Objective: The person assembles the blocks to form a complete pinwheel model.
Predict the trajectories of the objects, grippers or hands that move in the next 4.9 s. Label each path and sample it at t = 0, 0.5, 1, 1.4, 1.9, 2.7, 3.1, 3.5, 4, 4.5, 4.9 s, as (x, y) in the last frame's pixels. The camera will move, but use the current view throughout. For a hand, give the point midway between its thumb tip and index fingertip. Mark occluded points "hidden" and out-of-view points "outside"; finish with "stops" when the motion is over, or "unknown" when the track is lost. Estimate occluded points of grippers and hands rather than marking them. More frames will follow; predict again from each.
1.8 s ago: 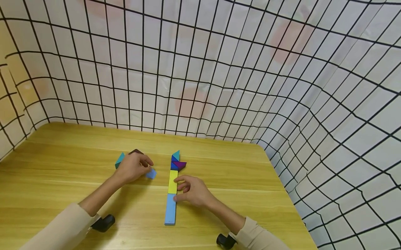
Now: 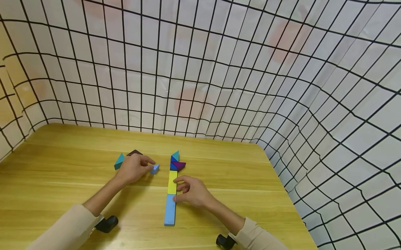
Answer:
small light blue triangular block: (155, 169) (156, 169) (157, 166) (164, 163) (166, 162) stops
left hand: (156, 166) (157, 167) (159, 165) (164, 162) (167, 160) (169, 159) (170, 160) (170, 160) (171, 160) (170, 159) (157, 150)

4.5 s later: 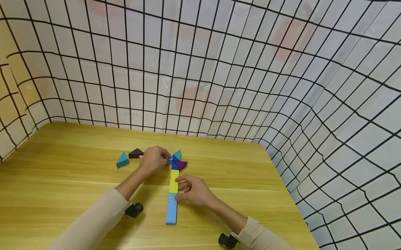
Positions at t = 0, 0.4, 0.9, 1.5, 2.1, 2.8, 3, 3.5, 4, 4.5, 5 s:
dark brown triangular block: (136, 153) (136, 153) (136, 153) (140, 152) (143, 150) (160, 149) (162, 152) (162, 154) (162, 155) (157, 158) (161, 155)
left hand: (171, 158) (159, 149) (142, 147) (142, 150) (145, 148) (161, 148) (164, 151) (165, 152) (164, 152) (164, 152) (161, 152)

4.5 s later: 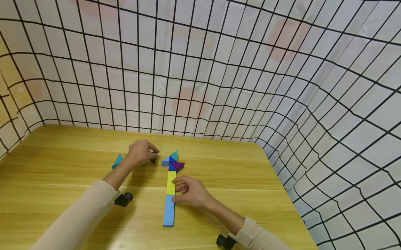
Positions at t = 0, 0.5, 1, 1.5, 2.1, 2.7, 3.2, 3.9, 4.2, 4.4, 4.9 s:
dark brown triangular block: (154, 159) (157, 156) (158, 156) (159, 157) stops
left hand: (161, 153) (158, 153) (160, 154) (160, 155) (163, 156) (164, 156) (165, 156) (166, 157) (168, 159) stops

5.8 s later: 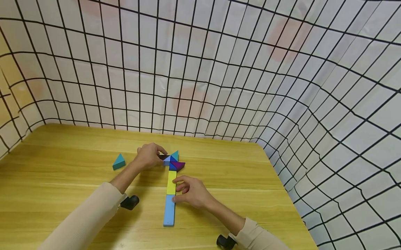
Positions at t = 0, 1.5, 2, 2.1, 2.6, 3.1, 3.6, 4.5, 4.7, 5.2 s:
small beige triangular block: hidden (143, 159) (143, 161) (144, 161) (145, 164) (146, 165) (146, 165) (161, 167) (164, 167) (165, 166)
left hand: (168, 159) (149, 158) (149, 160) (150, 160) (151, 162) (151, 162) (153, 163) (165, 169) (167, 169) (168, 169)

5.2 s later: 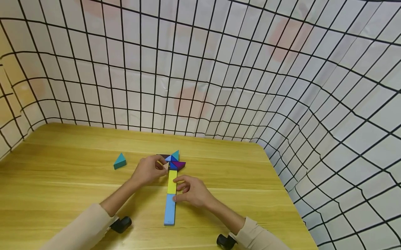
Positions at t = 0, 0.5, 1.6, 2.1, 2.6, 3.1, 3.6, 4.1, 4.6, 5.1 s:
teal triangular block: (120, 161) (120, 161) (120, 161) (120, 161) (120, 161) (120, 161) (120, 160) (121, 160) (125, 160) (142, 163)
left hand: (169, 168) (171, 167) (171, 167) (169, 164) (149, 152) (127, 153) (125, 158) (127, 158) (131, 158) (147, 163)

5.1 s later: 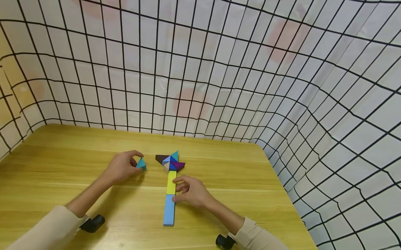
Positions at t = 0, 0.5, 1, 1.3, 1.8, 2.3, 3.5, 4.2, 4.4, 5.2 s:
teal triangular block: (142, 164) (154, 168) (159, 170) (160, 170) stops
left hand: (146, 163) (158, 168) (163, 170) stops

